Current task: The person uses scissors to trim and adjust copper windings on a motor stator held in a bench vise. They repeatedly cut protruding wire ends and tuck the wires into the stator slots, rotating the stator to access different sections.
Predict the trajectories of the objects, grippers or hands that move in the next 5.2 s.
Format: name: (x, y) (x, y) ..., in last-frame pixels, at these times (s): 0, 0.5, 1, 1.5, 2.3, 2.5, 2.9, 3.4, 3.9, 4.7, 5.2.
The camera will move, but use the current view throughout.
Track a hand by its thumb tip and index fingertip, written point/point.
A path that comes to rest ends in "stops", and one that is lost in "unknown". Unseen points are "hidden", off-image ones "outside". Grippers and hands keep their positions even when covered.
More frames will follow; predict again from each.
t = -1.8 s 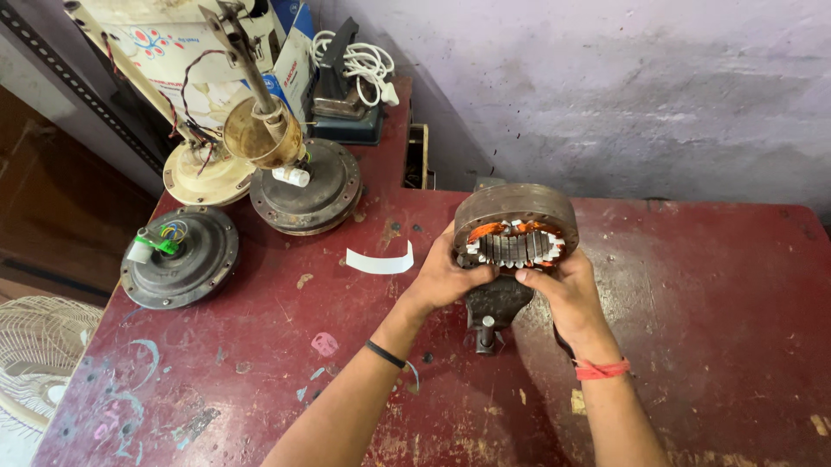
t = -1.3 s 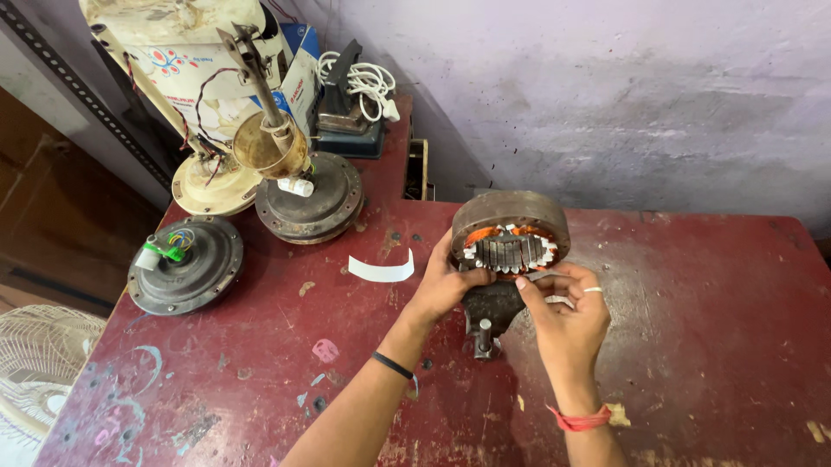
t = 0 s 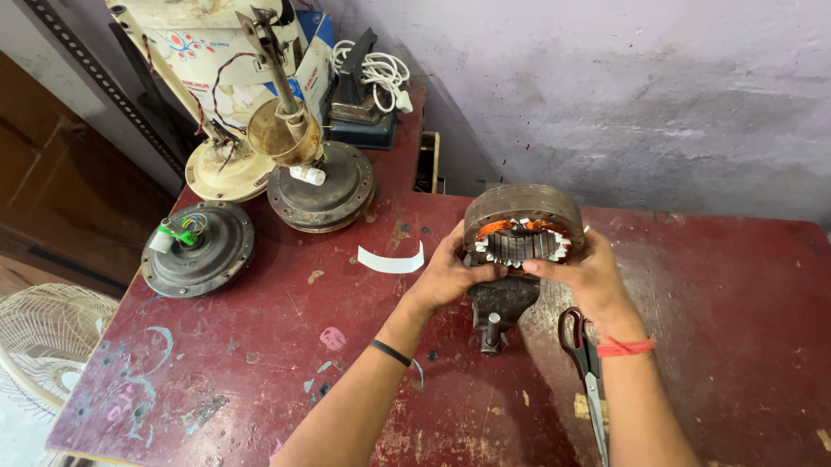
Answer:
left hand: (504, 274)/(497, 217) (503, 276)/(500, 219) (500, 274)/(498, 216) (502, 273)/(496, 216) (499, 278)/(504, 236) (499, 275)/(498, 228) (499, 274)/(500, 230) (500, 274)/(500, 230) (503, 278)/(504, 231) stops
right hand: (528, 267)/(532, 227) (545, 287)/(525, 225) (531, 281)/(527, 229) (528, 281)/(523, 236) (534, 291)/(540, 287) (530, 306)/(531, 309) (550, 273)/(582, 228) (524, 266)/(531, 226) (526, 272)/(528, 232) (531, 272)/(534, 232) (532, 269)/(536, 230)

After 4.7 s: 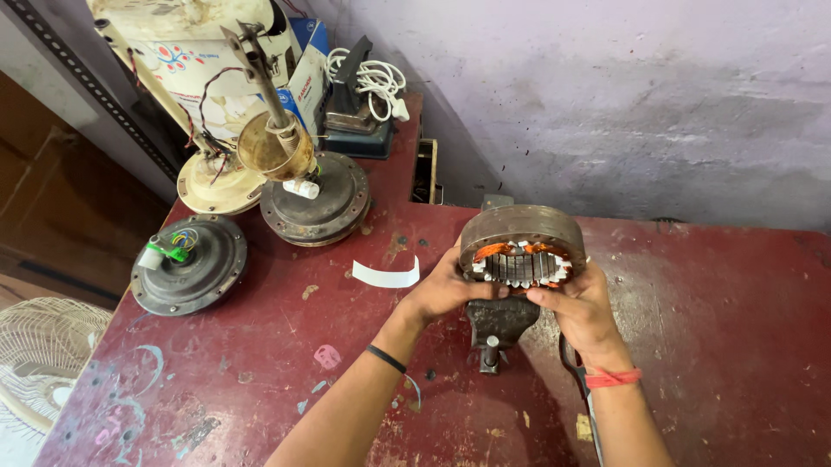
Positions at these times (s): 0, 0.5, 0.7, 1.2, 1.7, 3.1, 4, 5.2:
scissors with black and red handles: (583, 387) (583, 387) (583, 387) (583, 387) (583, 387) (583, 387) (608, 341) (572, 288)
left hand: (500, 293)/(508, 252) (503, 295)/(508, 251) (501, 296)/(507, 245) (504, 295)/(504, 244) (504, 299)/(507, 255) (488, 307)/(490, 269) (494, 316)/(496, 277) (489, 310)/(495, 272)
right hand: (532, 294)/(536, 252) (534, 290)/(538, 249) (529, 295)/(537, 249) (529, 294)/(529, 247) (531, 295)/(539, 251) (563, 325)/(580, 284) (594, 343)/(599, 334) (537, 288)/(545, 283)

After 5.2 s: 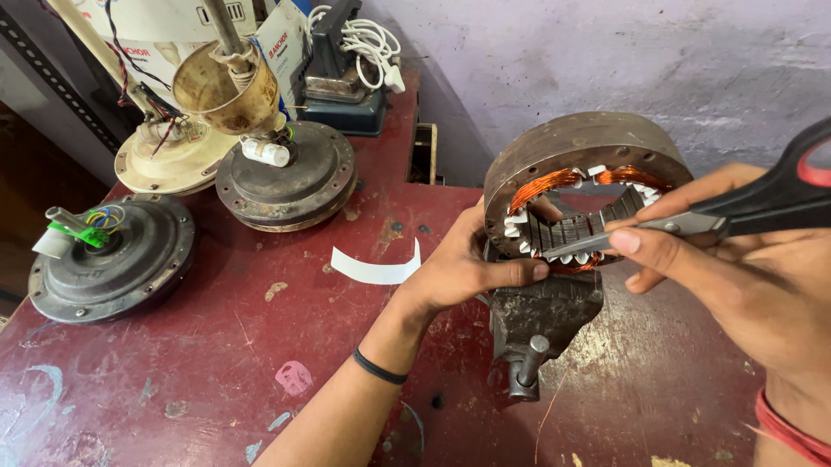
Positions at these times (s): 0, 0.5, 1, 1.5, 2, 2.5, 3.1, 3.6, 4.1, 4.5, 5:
scissors with black and red handles: (701, 223) (694, 226) (702, 253) (680, 245) (692, 277) (686, 300) (786, 259) (705, 322) (623, 321) (625, 296) (625, 296)
right hand: (634, 228)/(646, 220) (627, 233)/(638, 227) (640, 258)/(656, 249) (609, 259)/(618, 253) (629, 280)/(642, 278) (632, 292)/(648, 291) (679, 234)/(683, 213) (623, 273)/(630, 279) (613, 307)/(622, 285) (652, 259)/(646, 161) (600, 281)/(593, 204)

